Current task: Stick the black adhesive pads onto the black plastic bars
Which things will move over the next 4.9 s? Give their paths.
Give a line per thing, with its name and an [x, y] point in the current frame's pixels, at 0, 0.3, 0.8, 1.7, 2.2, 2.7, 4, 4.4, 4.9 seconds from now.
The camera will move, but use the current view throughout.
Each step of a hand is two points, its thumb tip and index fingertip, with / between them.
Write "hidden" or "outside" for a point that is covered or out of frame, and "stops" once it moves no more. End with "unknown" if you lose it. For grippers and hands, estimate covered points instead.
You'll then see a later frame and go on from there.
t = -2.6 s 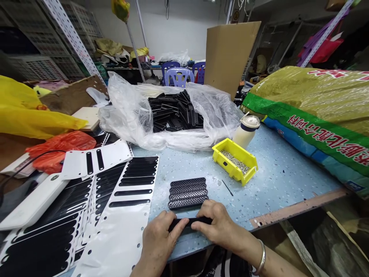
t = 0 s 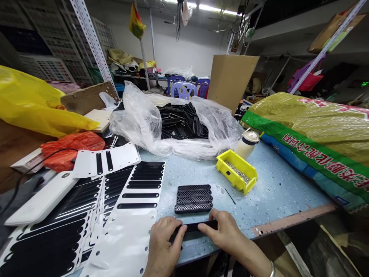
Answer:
black adhesive pad: [137, 205] [137, 205] [137, 205] [137, 205] [137, 205] [137, 205] [149, 203] [192, 190] [202, 227]
white backing sheet of black pads: [132, 221] [132, 221] [132, 221] [132, 221] [138, 223] [143, 221] [138, 221] [135, 225] [135, 221]
left hand: [184, 224]/[184, 226] [182, 222]/[184, 225] [166, 228]/[168, 220] [178, 235]/[182, 224] [100, 229]/[107, 220] [122, 230]/[118, 224] [121, 213]/[125, 213] [110, 214]/[110, 208] [185, 216]/[179, 228]
right hand: [201, 224]/[209, 226] [212, 221]/[210, 220] [218, 217]/[211, 218] [234, 225]/[220, 214] [178, 227]/[172, 233] [143, 229]/[143, 221] [143, 194]/[145, 196] [207, 188]/[205, 185] [230, 225]/[226, 220]

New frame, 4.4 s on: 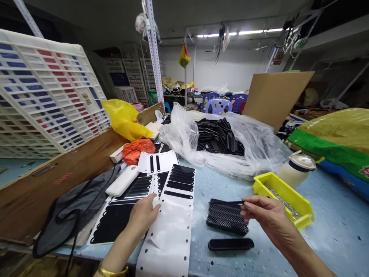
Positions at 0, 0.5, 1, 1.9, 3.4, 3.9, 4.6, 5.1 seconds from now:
black adhesive pad: [228, 202] [239, 242] [245, 221] [265, 236] [226, 220] stops
left hand: [159, 203]/[159, 198] [221, 223]/[215, 234] [230, 209]/[225, 217] [225, 227]/[224, 230] [215, 221]/[215, 215] [214, 222]/[215, 217] [214, 222]/[214, 216] [215, 219]/[214, 216]
right hand: [244, 204]/[242, 201] [272, 249]/[267, 242] [263, 232]/[258, 220] [276, 247]/[279, 252] [241, 226]/[238, 229] [241, 229]/[239, 233] stops

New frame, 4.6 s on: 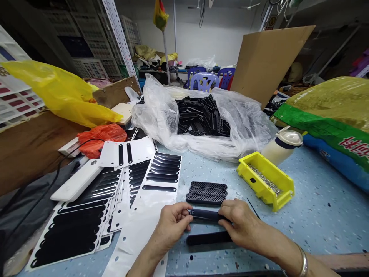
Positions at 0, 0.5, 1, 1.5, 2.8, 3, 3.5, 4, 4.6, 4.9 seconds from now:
left hand: [194, 217]/[195, 210] [195, 215]/[194, 210] [195, 217]/[195, 210] [195, 216]/[195, 210] [196, 217]/[195, 210] [196, 217]/[194, 210] [198, 217]/[198, 209] [198, 216]/[198, 209] [199, 207]/[197, 210] [199, 208]/[197, 209]

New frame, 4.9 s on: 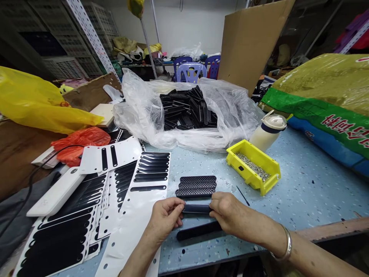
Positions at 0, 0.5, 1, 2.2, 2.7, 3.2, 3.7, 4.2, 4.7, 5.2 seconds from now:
black plastic bar: [198, 210] [198, 210] [206, 211] [200, 210] [198, 210] [207, 210] [206, 210] [208, 209] stops
black adhesive pad: [198, 209] [198, 208] [206, 209] [200, 208] [198, 209] [207, 209] [206, 208] [208, 207] stops
left hand: [187, 204]/[187, 205] [188, 203]/[187, 208] [196, 225]/[208, 208] [178, 204]/[180, 201] [187, 202]/[185, 211] [195, 224]/[209, 215] [199, 229]/[206, 210] [202, 230]/[208, 210] stops
right hand: [213, 213]/[214, 218] [213, 212]/[213, 216] [213, 212]/[213, 215] [213, 213]/[214, 218] [213, 212]/[214, 218] [213, 212]/[215, 217] [212, 212]/[215, 216] [212, 212]/[213, 214] [212, 213]/[210, 212] [224, 211]/[221, 208]

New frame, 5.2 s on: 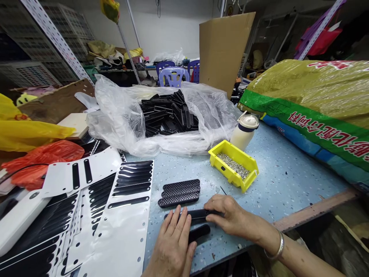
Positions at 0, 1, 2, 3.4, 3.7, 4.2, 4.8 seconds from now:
black plastic bar with pad: [195, 233] [195, 233] [195, 233] [195, 233] [195, 233] [187, 238] [183, 242]
black plastic bar: [195, 216] [195, 215] [185, 216] [185, 216] [187, 222] [188, 226] [185, 228]
black adhesive pad: [195, 214] [195, 213] [185, 215] [185, 214] [187, 221] [188, 224] [185, 227]
left hand: [188, 239]/[194, 216] [189, 241]/[192, 218] [166, 219]/[168, 216] [168, 221]/[170, 224] [165, 228]/[169, 237] [163, 257]/[172, 238] [118, 223]/[121, 209]
right hand: [209, 216]/[205, 213] [205, 204]/[206, 211] [197, 209]/[203, 219] [195, 209]/[200, 214] [205, 215]/[207, 225] [208, 244]/[199, 214] [197, 199]/[197, 201]

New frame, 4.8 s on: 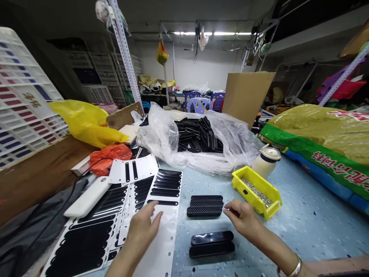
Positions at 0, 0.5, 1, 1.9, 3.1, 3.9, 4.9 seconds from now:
black adhesive pad: [163, 202] [165, 206] [164, 210] [156, 252] [199, 199] [203, 213] [209, 207]
white backing sheet of black pads: [163, 223] [162, 222] [161, 226] [153, 264] [146, 218] [152, 217] [152, 217]
left hand: [160, 214]/[161, 204] [142, 208]/[145, 201] [143, 215]/[141, 214] [137, 260]/[142, 256] [132, 197]/[132, 197] [190, 205]/[185, 213] [194, 203]/[192, 213]
right hand: [224, 211]/[222, 214] [175, 209]/[176, 206] [168, 223]/[172, 219] [165, 271]/[166, 263] [214, 196]/[214, 199] [230, 217]/[225, 206] [223, 210]/[219, 210]

